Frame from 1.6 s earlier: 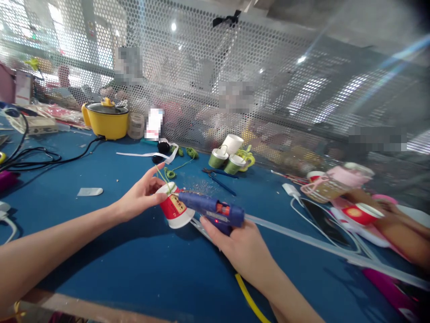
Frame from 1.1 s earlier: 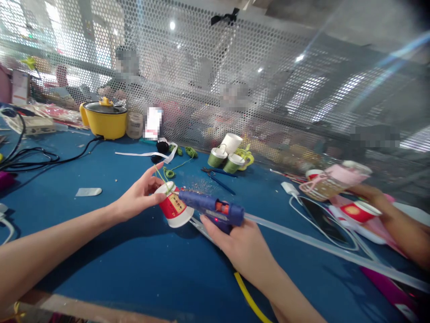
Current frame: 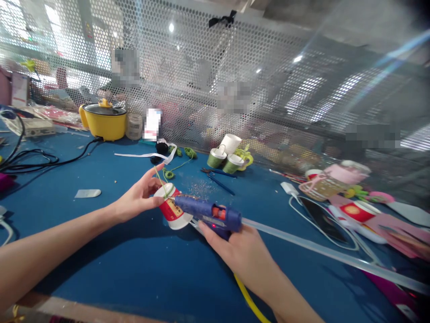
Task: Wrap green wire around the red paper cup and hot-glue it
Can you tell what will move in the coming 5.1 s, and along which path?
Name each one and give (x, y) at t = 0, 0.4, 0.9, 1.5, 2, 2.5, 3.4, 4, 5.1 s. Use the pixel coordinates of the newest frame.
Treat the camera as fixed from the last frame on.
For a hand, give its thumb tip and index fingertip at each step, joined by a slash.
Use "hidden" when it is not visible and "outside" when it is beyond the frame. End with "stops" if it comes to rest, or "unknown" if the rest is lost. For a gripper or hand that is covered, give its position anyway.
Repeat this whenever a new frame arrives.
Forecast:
red paper cup: (173, 209) (176, 209) (176, 209) (175, 209) (174, 207) (176, 208) (172, 211) (172, 213) (172, 225)
blue hot glue gun: (211, 213) (218, 206) (219, 206) (214, 209) (216, 208) hidden hidden (221, 189) (221, 189)
green wire: (161, 178) (160, 179) (160, 180) (160, 179) (159, 179) (160, 179) (161, 179) (173, 172) (177, 175)
left hand: (167, 197)/(165, 164) (167, 200)/(167, 164) (167, 200)/(168, 164) (166, 198)/(167, 164) (166, 198)/(166, 162) (166, 200)/(167, 163) (165, 202)/(168, 163) (162, 201)/(169, 167) (154, 204)/(175, 177)
right hand: (205, 218)/(197, 221) (210, 213)/(202, 215) (212, 211)/(201, 215) (210, 214)/(199, 218) (205, 214)/(198, 214) unknown

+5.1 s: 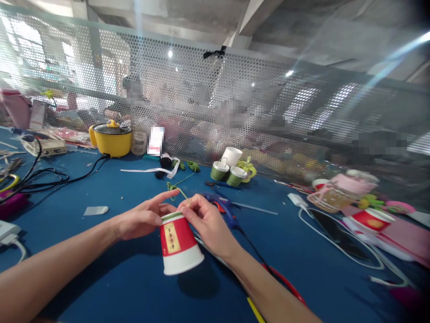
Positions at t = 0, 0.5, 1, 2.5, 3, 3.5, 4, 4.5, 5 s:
red paper cup: (179, 243) (187, 230) (186, 231) (184, 234) (183, 234) (183, 237) (189, 253) (196, 263) (193, 252)
green wire: (181, 192) (172, 198) (176, 203) (181, 209) (181, 206) (182, 201) (189, 199) (182, 197) (184, 207)
left hand: (161, 222)/(180, 194) (157, 181)/(156, 191) (176, 210)/(175, 201) (182, 220)/(189, 207) (181, 219)/(188, 205) (176, 222)/(187, 206) (182, 242)/(190, 203) (185, 250)/(200, 204) (185, 242)/(192, 191)
right hand: (181, 205)/(187, 213) (191, 204)/(194, 213) (189, 206)/(192, 214) (186, 209)/(189, 218) (184, 209)/(188, 218) (187, 201)/(188, 206) (188, 166)/(189, 162) (165, 164)/(163, 161) (223, 207)/(223, 209)

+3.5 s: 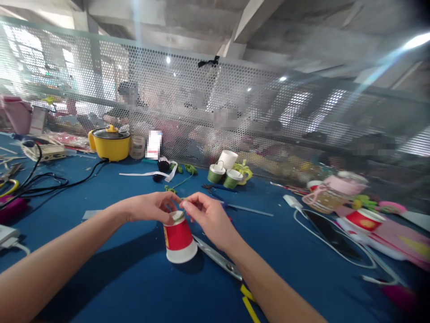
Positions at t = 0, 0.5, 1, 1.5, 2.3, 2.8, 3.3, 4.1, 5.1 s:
red paper cup: (179, 238) (185, 253) (192, 262) (189, 252) (181, 238) (180, 230) stops
blue hot glue gun: (221, 204) (221, 204) (221, 204) (216, 203) (225, 192) (224, 220) (212, 231) (210, 234) (214, 228)
green wire: (178, 203) (185, 201) (178, 198) (180, 208) (171, 203) (168, 198) stops
left hand: (172, 223)/(183, 208) (178, 242)/(186, 204) (181, 250)/(196, 206) (181, 242)/(188, 193) (173, 232)/(179, 186) (173, 222)/(174, 183) (173, 219)/(172, 184) (173, 221)/(173, 182) (171, 224)/(175, 184)
right hand: (183, 202)/(184, 207) (185, 168)/(186, 165) (162, 167)/(161, 164) (219, 209)/(220, 211) (218, 203)/(222, 209) (208, 231)/(213, 243) (204, 237)/(203, 239) (204, 237)/(202, 241) (206, 237)/(201, 233)

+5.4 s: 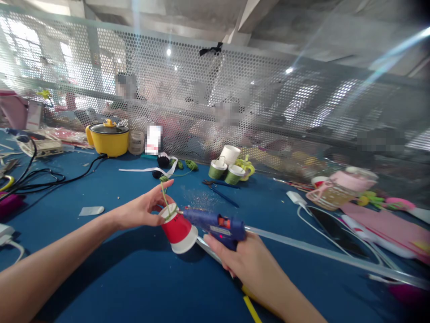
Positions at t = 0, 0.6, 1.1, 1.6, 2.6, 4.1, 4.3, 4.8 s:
blue hot glue gun: (217, 224) (213, 230) (217, 223) (217, 224) (218, 219) (218, 202) (218, 203) (220, 206)
green wire: (165, 196) (165, 196) (165, 197) (166, 197) (165, 196) (166, 197) (166, 197) (177, 194)
right hand: (206, 233)/(204, 241) (202, 241)/(201, 246) (206, 232)/(205, 238) (205, 233)/(203, 240) (205, 227)/(205, 234) (213, 201)/(221, 212) (186, 195)/(189, 202) (176, 204)/(183, 214)

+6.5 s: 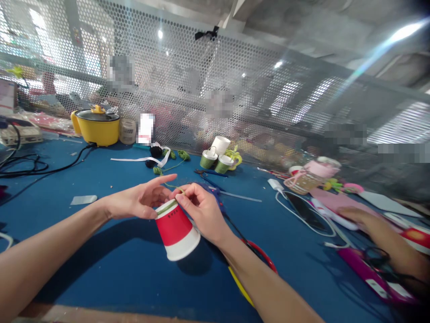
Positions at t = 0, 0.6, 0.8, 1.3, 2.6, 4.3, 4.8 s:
red paper cup: (176, 229) (176, 232) (172, 229) (165, 224) (164, 220) (172, 238) (173, 231)
green wire: (175, 188) (172, 189) (171, 194) (166, 200) (165, 189) (169, 185) (169, 192)
left hand: (160, 218)/(178, 178) (159, 221)/(178, 181) (158, 218)/(178, 185) (160, 211)/(173, 192) (166, 208)/(172, 179) (170, 229)/(184, 185) (169, 221)/(179, 178)
right hand: (176, 194)/(183, 201) (175, 196)/(181, 202) (174, 196)/(180, 203) (173, 196)/(178, 203) (172, 201)/(174, 211) (156, 148)/(155, 143) unknown

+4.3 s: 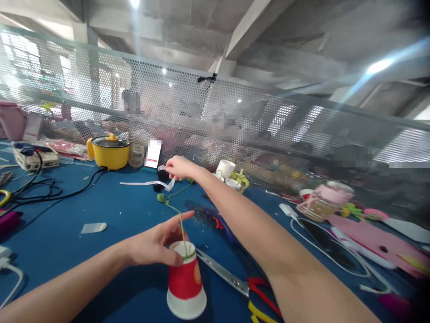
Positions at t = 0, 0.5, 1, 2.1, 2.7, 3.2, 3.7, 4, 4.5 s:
red paper cup: (185, 279) (186, 270) (179, 254) (179, 236) stops
blue hot glue gun: (222, 222) (222, 222) (222, 222) (230, 192) (211, 232) (208, 233) (206, 236) (210, 231) (210, 233)
green wire: (179, 215) (180, 223) (174, 215) (168, 208) stops
left hand: (183, 269)/(194, 216) (182, 258)/(188, 207) (178, 244)/(181, 199) (174, 227)/(177, 197) (173, 222)/(174, 196) stops

